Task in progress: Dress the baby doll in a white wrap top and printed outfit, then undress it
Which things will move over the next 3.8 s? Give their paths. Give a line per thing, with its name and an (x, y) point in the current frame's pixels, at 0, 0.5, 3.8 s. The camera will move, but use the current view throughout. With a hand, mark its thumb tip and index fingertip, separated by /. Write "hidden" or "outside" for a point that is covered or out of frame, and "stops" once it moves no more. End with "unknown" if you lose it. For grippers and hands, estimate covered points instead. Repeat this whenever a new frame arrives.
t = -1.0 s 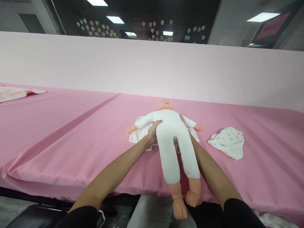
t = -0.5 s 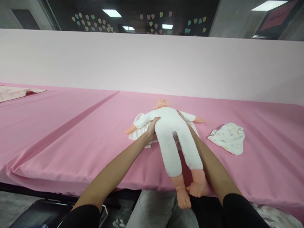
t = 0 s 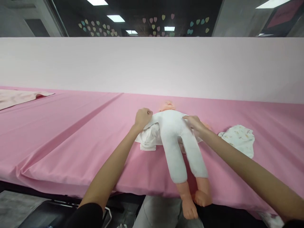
baby doll with white cloth body: (175, 130) (175, 127) (167, 134)
white long-sleeved baby wrap top: (155, 134) (155, 133) (156, 128)
left hand: (152, 114)/(152, 116) (145, 118)/(148, 119) (167, 105)/(166, 110)
right hand: (180, 116)/(182, 114) (152, 123)/(148, 118) (173, 125)/(173, 125)

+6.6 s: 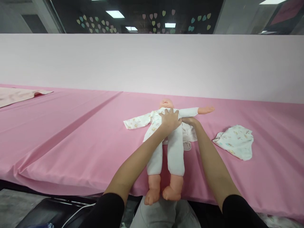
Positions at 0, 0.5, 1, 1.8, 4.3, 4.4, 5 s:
white long-sleeved baby wrap top: (159, 124) (161, 122) (160, 122) (172, 119) (171, 118) (173, 117) (163, 121)
left hand: (181, 118)/(177, 114) (181, 118)/(177, 114) (180, 117)/(177, 114) (185, 113)/(189, 106) (184, 108)/(187, 107) (182, 108)/(184, 106) (160, 107)/(162, 104)

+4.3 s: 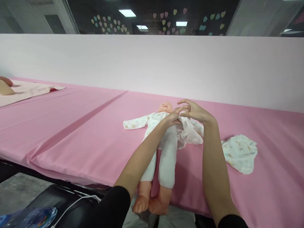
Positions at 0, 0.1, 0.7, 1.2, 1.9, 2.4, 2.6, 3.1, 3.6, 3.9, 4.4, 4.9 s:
baby doll with white cloth body: (163, 133) (163, 134) (163, 136) (163, 136) (163, 136) (163, 136) (164, 135) (169, 131) stops
white long-sleeved baby wrap top: (165, 126) (166, 126) (159, 127) (162, 130) (159, 134) (162, 134) stops
white printed baby pants: (240, 153) (240, 153) (240, 153) (240, 153) (240, 153) (240, 153) (240, 153) (240, 153) (238, 148) (236, 148) (202, 117) (170, 95)
left hand: (185, 113)/(187, 112) (182, 113)/(185, 112) (161, 111)/(163, 107) (169, 116)/(166, 114) (166, 113)/(164, 117) unknown
right hand: (181, 116)/(177, 106) (178, 115)/(174, 106) (166, 115)/(162, 112) (172, 120)/(172, 117) (168, 115)/(166, 117) (213, 130)/(213, 126) (179, 154)/(180, 149) (191, 143)/(190, 139) (220, 152)/(227, 149) (235, 157)/(235, 150) (217, 108)/(219, 104) (163, 111)/(161, 98)

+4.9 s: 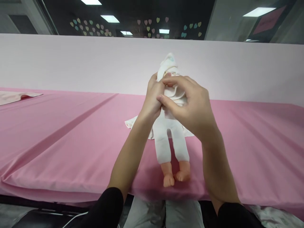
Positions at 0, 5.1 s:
white printed baby pants: (171, 84) (189, 132)
left hand: (173, 75)/(173, 78) (185, 93)/(174, 99)
right hand: (165, 99)/(163, 86) (198, 95)/(207, 100)

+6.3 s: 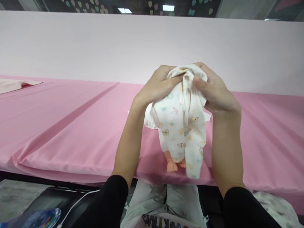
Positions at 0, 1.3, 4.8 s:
white printed baby pants: (182, 117) (190, 111) (174, 130)
left hand: (187, 76)/(181, 87) (190, 81)/(189, 88) unknown
right hand: (186, 81)/(185, 76) (199, 77)/(190, 76) (167, 105)/(170, 99)

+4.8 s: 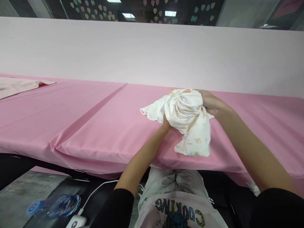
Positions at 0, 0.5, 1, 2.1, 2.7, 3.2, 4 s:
white printed baby pants: (190, 120) (187, 128) (184, 130) (182, 132) (185, 133) (185, 133) (184, 130)
right hand: (184, 99)/(186, 94) (184, 109)/(183, 104) (182, 116)/(180, 113) (180, 114)/(183, 116) (182, 117)/(181, 113) (184, 107)/(186, 107) (182, 109)/(181, 111)

